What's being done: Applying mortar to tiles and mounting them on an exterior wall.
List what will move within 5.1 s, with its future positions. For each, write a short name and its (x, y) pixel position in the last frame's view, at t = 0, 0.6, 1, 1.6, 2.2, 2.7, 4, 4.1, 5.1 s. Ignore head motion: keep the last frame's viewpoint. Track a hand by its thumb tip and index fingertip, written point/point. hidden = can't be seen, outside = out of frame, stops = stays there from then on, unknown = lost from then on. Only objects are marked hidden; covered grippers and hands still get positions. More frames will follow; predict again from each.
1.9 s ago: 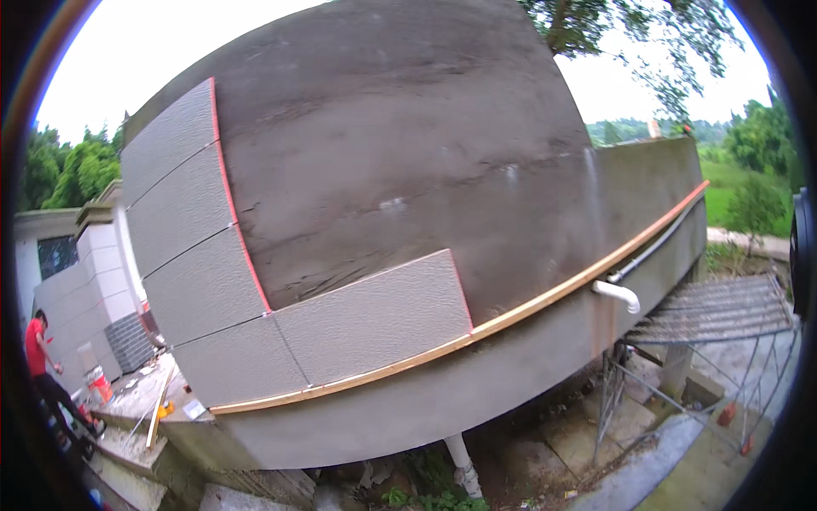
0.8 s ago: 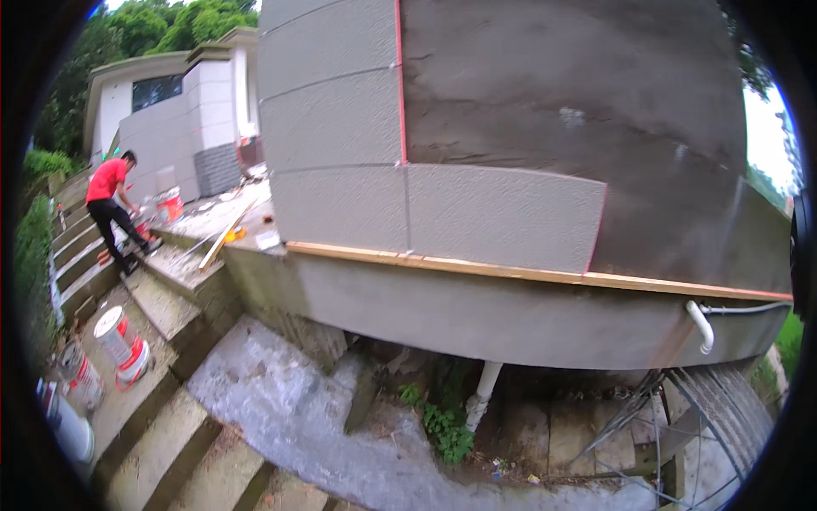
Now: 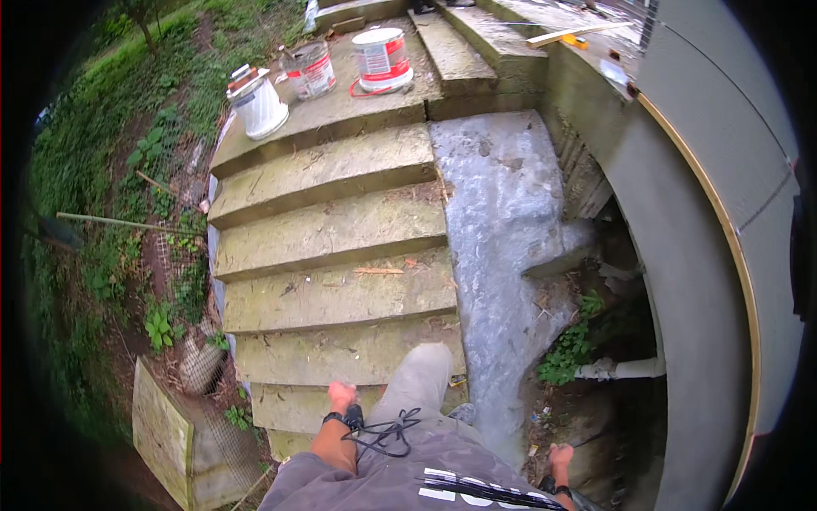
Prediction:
left hand: (353, 387)/(349, 391) (326, 345)/(322, 352) (327, 303)/(323, 312) (282, 250)/(283, 267) (304, 110)/(299, 117) (361, 33)/(356, 37) outside outside outside
right hand: (550, 445)/(553, 450) (532, 373)/(541, 381) (528, 328)/(537, 340) (517, 162)/(527, 171) (487, 122)/(491, 130) (495, 86)/(499, 93) outside outside outside

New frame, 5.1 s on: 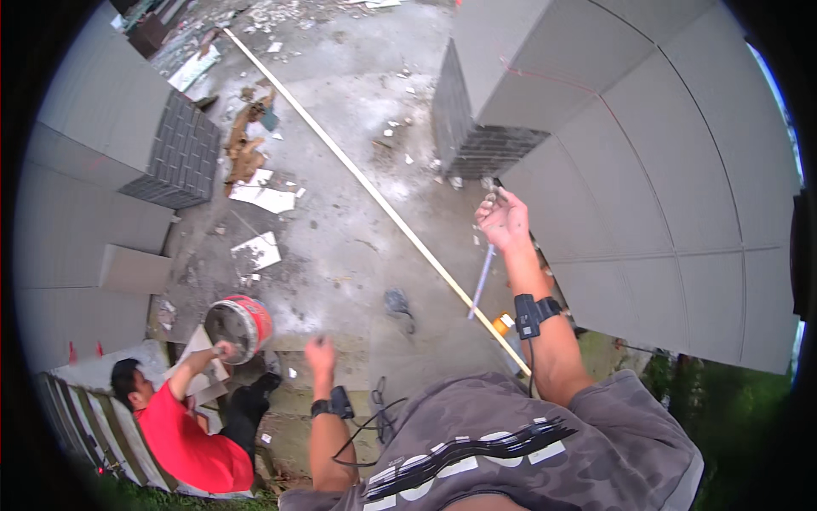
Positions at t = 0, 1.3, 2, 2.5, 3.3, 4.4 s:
left hand: (335, 333)/(333, 335) (363, 39)/(364, 34) outside (304, 21)/(301, 23) outside outside
right hand: (510, 191)/(505, 191) (345, 33)/(347, 36) outside (459, 10)/(457, 10) (452, 2)/(449, 4) outside

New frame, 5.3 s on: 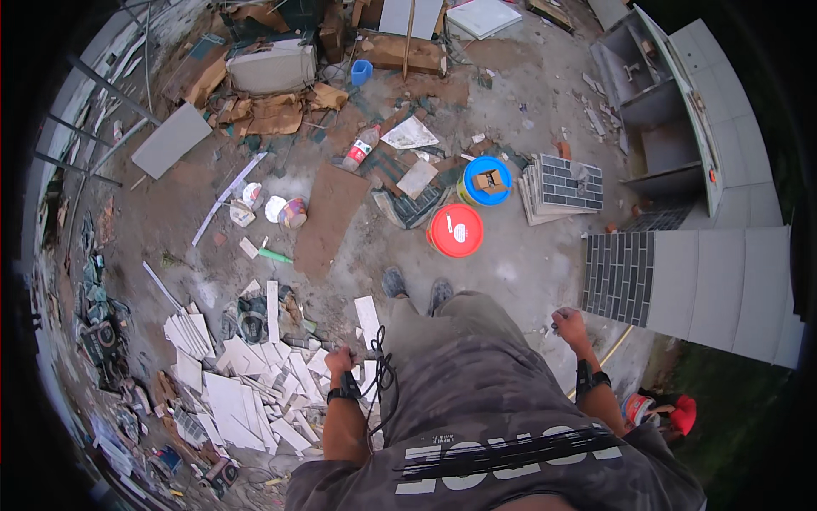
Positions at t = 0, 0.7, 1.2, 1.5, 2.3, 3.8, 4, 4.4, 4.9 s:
left hand: (345, 343)/(350, 354) (346, 316)/(345, 316) (346, 321)/(349, 332) (348, 314)/(349, 326) (319, 343)/(312, 357) (198, 204)/(199, 210) (183, 129)/(183, 138) (236, 86)/(233, 90) (233, 66)/(224, 75)
right hand: (555, 314)/(553, 318) (533, 344)/(530, 347) (535, 333)/(532, 335) (535, 327)/(533, 330) (524, 281)/(524, 289) (345, 86)/(351, 87) (307, 70)/(313, 73) (287, 74)/(293, 75) (308, 63)/(319, 68)

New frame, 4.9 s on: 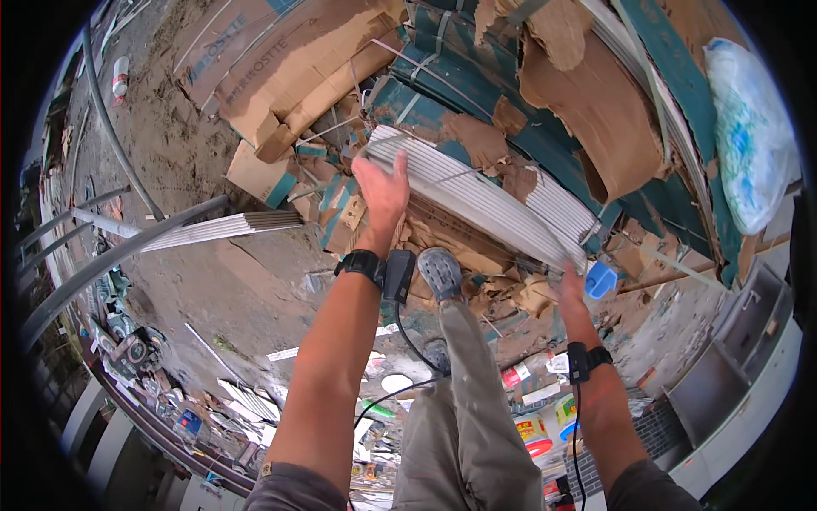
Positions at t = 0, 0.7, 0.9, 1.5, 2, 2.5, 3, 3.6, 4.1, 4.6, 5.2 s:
stack of gray rectangular tiles: (472, 208) (471, 206) (475, 209) (446, 241) (445, 248) (446, 342) (454, 482) (472, 499) (484, 505) outside outside
left hand: (403, 154)/(364, 148) (379, 139)/(365, 152) (381, 143)/(368, 153) (352, 200)/(339, 209) (350, 196)/(332, 209) (302, 315)/(295, 309) (370, 480)/(351, 463) (502, 503)/(501, 493) (539, 492)/(541, 485) (531, 501)/(532, 496) (540, 507)/(541, 502)
right hand: (565, 256)/(568, 264) (583, 272)/(580, 279) (582, 277)/(564, 285) (546, 298)/(535, 304) (521, 289)/(514, 305) (546, 370)/(539, 371) (517, 505)/(514, 498) outside/(453, 510) outside outside outside

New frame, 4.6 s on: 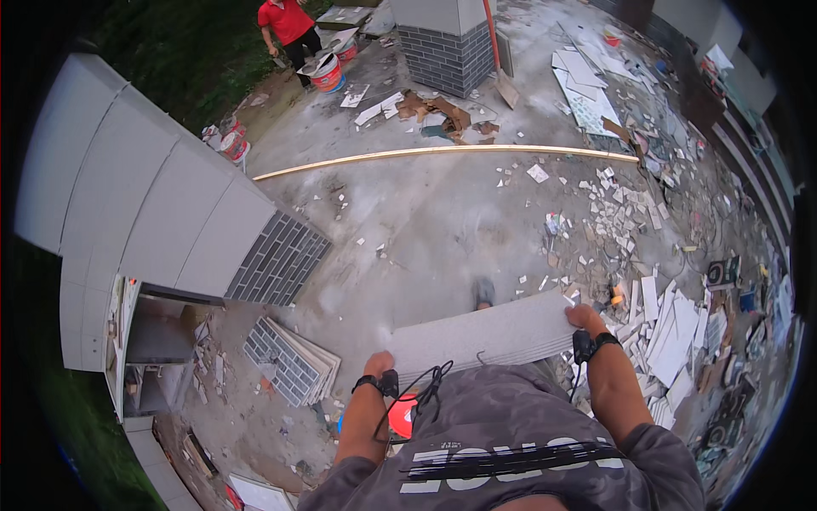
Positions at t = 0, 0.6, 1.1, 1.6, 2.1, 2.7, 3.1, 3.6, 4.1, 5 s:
stack of gray rectangular tiles: (480, 339) (433, 241) (367, 165) (326, 132) (298, 115) (257, 107) (231, 123) (205, 127) (202, 139) (198, 161)
left hand: (389, 357)/(388, 359) (354, 287)/(355, 295) (316, 222)/(318, 228) (281, 187)/(283, 195) (264, 166)/(266, 173) (234, 152)/(237, 158) (214, 161)/(217, 166) (189, 158)/(193, 162) (188, 171)/(191, 175) (185, 188)/(186, 192)
right hand: (565, 307)/(572, 314) (495, 186)/(507, 194) (415, 109)/(430, 114) (357, 88)/(369, 91) (318, 76)/(330, 77) (271, 73)/(279, 73) (241, 94)/(249, 93) (214, 104)/(221, 102) (210, 115)/(216, 114) (208, 138)/(212, 138)

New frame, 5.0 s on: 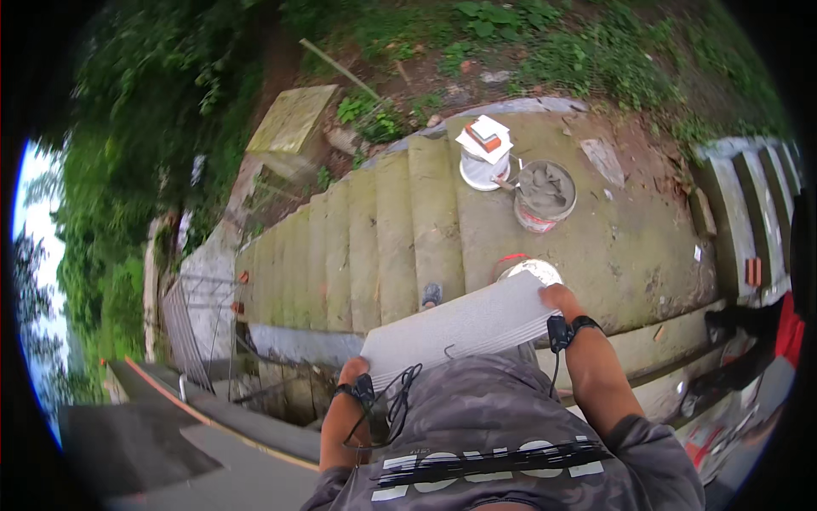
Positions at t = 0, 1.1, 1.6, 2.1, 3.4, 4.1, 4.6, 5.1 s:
stack of gray rectangular tiles: (457, 326) (464, 296) (511, 296) (532, 284) (536, 290) (541, 283) stops
wooden-handled trowel: (509, 187) (509, 187) (509, 187) (509, 187) (509, 187) (509, 187) (525, 190) (566, 186)
left hand: (365, 360)/(364, 362) (424, 226)/(422, 226) (512, 216)/(509, 214) (530, 209)/(528, 216) (557, 217)/(541, 221) (480, 205)/(476, 201) (471, 193)/(467, 177) (473, 179)/(465, 166)
right hand: (538, 294)/(542, 296) (502, 360)/(497, 372) (513, 367)/(503, 377) (520, 379)/(519, 379) (522, 386)/(509, 383) (539, 293)/(531, 294) (519, 192)/(514, 191) (565, 205)/(570, 210)

